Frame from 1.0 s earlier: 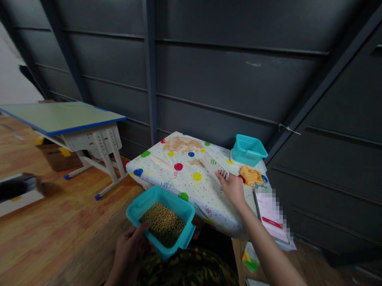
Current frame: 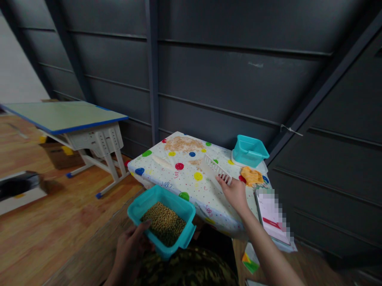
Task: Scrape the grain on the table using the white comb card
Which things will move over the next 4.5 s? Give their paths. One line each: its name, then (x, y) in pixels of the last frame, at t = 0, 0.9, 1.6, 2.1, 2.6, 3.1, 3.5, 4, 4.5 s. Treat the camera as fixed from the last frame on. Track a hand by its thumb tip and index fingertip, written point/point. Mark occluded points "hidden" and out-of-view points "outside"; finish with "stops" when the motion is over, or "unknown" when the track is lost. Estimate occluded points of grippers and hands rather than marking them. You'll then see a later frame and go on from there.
white comb card: (215, 172) (206, 176) (192, 190) (213, 161) (204, 164) (204, 166) (202, 167) (200, 171) (202, 180)
right hand: (219, 176)/(221, 186) (211, 180)/(218, 192) (198, 196)/(206, 210) (214, 164)/(222, 176) (209, 167)/(216, 177) (207, 168)/(215, 178) (207, 170)/(213, 178) (205, 172)/(212, 180) (207, 183)/(216, 194)

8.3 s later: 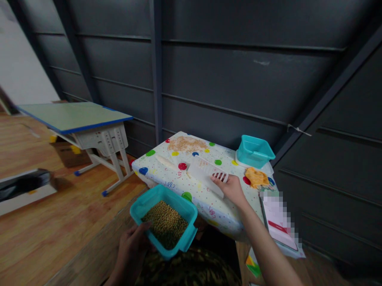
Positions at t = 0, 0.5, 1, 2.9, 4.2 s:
white comb card: (207, 176) (205, 182) (209, 194) (195, 168) (214, 158)
right hand: (212, 177)/(221, 187) (210, 186)/(218, 199) (213, 199)/(211, 204) (199, 173)/(202, 181) (218, 157)/(222, 168)

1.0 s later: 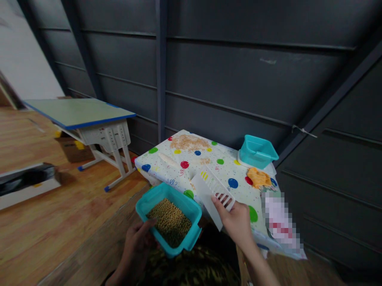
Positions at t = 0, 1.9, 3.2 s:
white comb card: (211, 193) (197, 167) (217, 157)
right hand: (215, 198)/(213, 203) (202, 172)/(204, 179) (220, 156)/(225, 167)

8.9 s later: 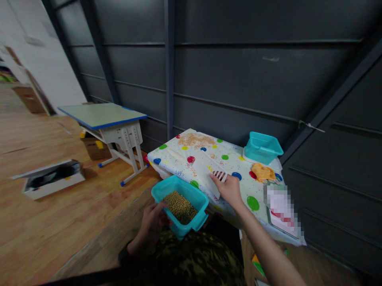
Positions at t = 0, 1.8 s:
white comb card: (209, 172) (203, 177)
right hand: (213, 174)/(216, 184) (208, 182)/(217, 194)

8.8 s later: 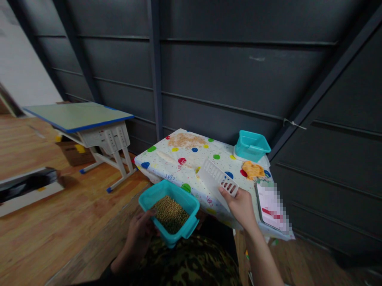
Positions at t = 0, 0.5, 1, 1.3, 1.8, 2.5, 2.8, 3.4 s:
white comb card: (217, 180) (215, 179) (216, 178) (215, 178) (202, 183) (218, 175) (217, 176) (210, 176)
right hand: (221, 186)/(223, 196) (218, 183)/(219, 194) (220, 182)/(220, 190) (218, 184)/(220, 194) (209, 191)/(212, 205) (223, 179)/(225, 189) (221, 181)/(226, 193) (215, 181)/(219, 193)

